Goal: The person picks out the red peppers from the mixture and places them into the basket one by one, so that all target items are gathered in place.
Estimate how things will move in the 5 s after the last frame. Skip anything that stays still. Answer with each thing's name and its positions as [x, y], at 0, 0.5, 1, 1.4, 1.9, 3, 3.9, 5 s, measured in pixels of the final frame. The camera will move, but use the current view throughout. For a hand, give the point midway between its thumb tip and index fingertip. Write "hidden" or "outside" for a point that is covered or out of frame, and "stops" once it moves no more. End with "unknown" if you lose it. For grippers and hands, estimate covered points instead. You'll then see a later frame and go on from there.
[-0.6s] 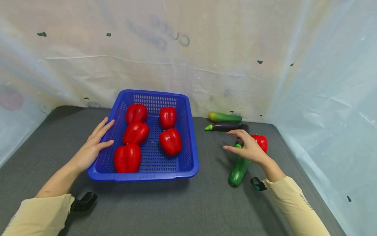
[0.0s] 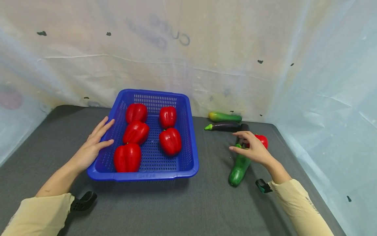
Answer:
red bell pepper: [259, 144] [259, 144] [259, 144] [259, 144] [259, 144] [257, 142] [258, 136] [244, 134]
right hand: [229, 143] [236, 142] [246, 139] [250, 141] [252, 144] [253, 143] [254, 137] [241, 136]

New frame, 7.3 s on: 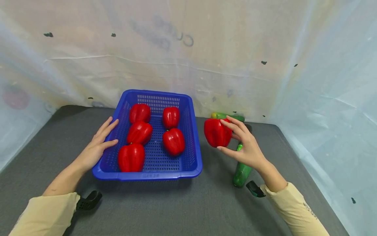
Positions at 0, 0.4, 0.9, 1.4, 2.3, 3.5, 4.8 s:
red bell pepper: [218, 133] [212, 134] [203, 135] [191, 142] [179, 153] [175, 157] [174, 159]
right hand: [217, 136] [211, 137] [203, 139] [190, 145] [174, 152] [166, 157] [173, 150]

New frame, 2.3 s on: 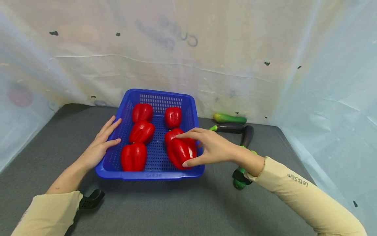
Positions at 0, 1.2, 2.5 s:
red bell pepper: [182, 153] [177, 157] [176, 159]
right hand: [177, 152] [168, 157] [176, 150]

